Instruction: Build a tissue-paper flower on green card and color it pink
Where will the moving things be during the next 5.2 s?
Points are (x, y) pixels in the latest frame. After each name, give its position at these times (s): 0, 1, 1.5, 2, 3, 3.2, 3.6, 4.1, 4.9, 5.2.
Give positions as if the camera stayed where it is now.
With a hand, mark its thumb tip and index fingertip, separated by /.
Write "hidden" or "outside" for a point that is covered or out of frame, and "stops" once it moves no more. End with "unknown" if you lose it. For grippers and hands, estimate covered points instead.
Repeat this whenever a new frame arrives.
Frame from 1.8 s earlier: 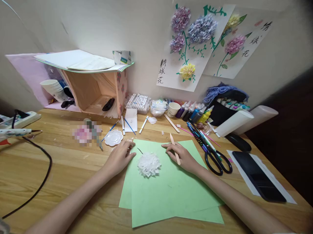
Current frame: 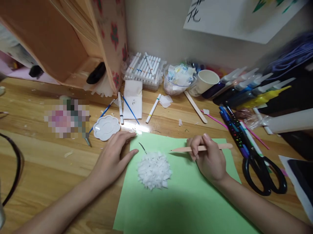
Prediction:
wooden craft stick: (202, 148) (187, 133) stops
pink blush palette with clear lid: (62, 120) (76, 113) (73, 115) (97, 128) (204, 188) (205, 189) (207, 177) (227, 178) (203, 173) (149, 144)
green-handled makeup brush: (78, 122) (78, 122) (76, 122) (86, 112) (254, 182) (257, 180) (255, 169) (269, 176) (290, 195) (285, 194)
left hand: (136, 148)/(137, 135) (62, 125)/(62, 117) (68, 132)/(47, 116) unknown
right hand: (203, 134)/(194, 154) (195, 135)/(180, 131) (85, 128)/(78, 129) (71, 130)/(54, 130) outside/(246, 213) outside/(248, 213) outside/(242, 196) outside/(252, 194) (287, 231)/(287, 205) (288, 215)/(280, 213)

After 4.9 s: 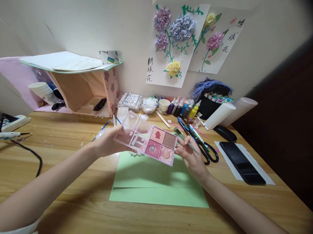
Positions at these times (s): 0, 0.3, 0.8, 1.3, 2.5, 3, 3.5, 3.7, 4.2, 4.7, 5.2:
pink blush palette with clear lid: (160, 146) (133, 142) (102, 160) stops
green-handled makeup brush: (187, 142) (176, 137) (139, 137) (128, 148) (119, 139) (113, 152) (113, 163) (113, 162) (119, 157) (117, 157) (146, 134)
left hand: (129, 130)/(146, 134) (92, 141)/(117, 135) (67, 151)/(92, 147) (72, 154)/(94, 148) (76, 151)/(94, 150) (76, 151)/(94, 149) (76, 151)/(95, 148) (76, 151)/(94, 148) (77, 149)/(94, 150) stops
right hand: (178, 148)/(187, 146) (169, 136)/(175, 142) (145, 136)/(137, 133) (123, 153)/(118, 152) (122, 131)/(122, 139) (109, 156)/(109, 157) (104, 167)/(103, 170) (107, 166)/(104, 168) (111, 162)/(107, 163) (114, 159)/(111, 160) (152, 126)/(149, 132)

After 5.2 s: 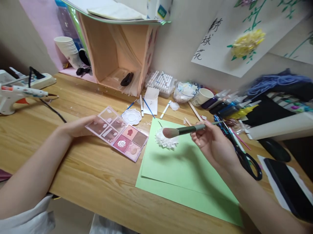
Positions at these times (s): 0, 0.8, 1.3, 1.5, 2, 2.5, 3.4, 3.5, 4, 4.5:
green-handled makeup brush: (196, 128) (211, 118) (221, 124) (225, 132) (206, 128) (211, 117) (165, 148) (163, 148) (166, 150) (151, 138)
right hand: (206, 120)/(199, 126) (198, 119)/(194, 122) (208, 123)/(203, 126) (212, 131)/(207, 133) (191, 129)/(187, 131) (194, 117)/(191, 121) (154, 151)/(149, 152) (154, 151)/(148, 153) (156, 152)/(149, 151) (141, 144)/(135, 145)

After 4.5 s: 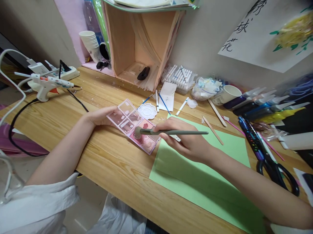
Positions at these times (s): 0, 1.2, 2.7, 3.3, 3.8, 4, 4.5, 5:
green-handled makeup brush: (172, 132) (193, 120) (260, 155) (229, 151) (221, 115) (228, 116) (241, 137) (258, 160)
right hand: (161, 136)/(155, 137) (201, 113)/(194, 119) (246, 152)/(234, 147) (218, 149)/(211, 147) (216, 114)/(207, 117) (220, 114)/(211, 117) (243, 134)/(232, 133) (252, 158)/(241, 155)

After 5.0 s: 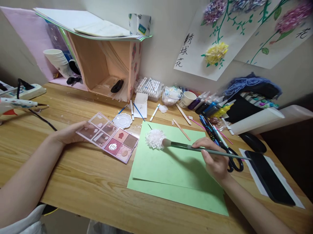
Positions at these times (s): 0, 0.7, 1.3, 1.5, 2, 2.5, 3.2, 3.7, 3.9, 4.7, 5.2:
green-handled makeup brush: (204, 150) (133, 152) (135, 144) (137, 146) (140, 140) (157, 131) (183, 122) (190, 128) (197, 137) (196, 160) (170, 147)
right hand: (202, 149)/(195, 148) (128, 153)/(122, 156) (130, 146)/(123, 148) (130, 147)/(125, 151) (132, 143)/(126, 147) (161, 121)/(157, 129) (175, 124)/(172, 126) (187, 126)/(182, 128) (193, 135)/(187, 135) (187, 155)/(179, 155) (165, 146)/(160, 148)

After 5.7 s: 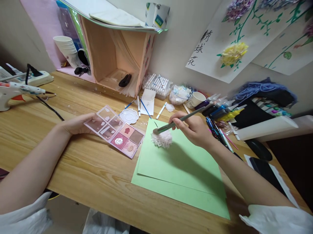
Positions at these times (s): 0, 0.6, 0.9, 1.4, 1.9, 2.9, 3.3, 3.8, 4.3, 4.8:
green-handled makeup brush: (181, 120) (165, 134) (142, 144) (148, 140) (156, 132) (200, 125) (206, 125) (212, 149) (218, 153) (219, 152)
right hand: (175, 119)/(171, 123) (163, 136)/(154, 132) (139, 146)/(131, 147) (141, 141)/(135, 143) (151, 132)/(143, 134) (191, 125)/(184, 125) (199, 124)/(193, 127) (200, 147)/(192, 147) (206, 150)/(199, 151) (212, 151)/(206, 149)

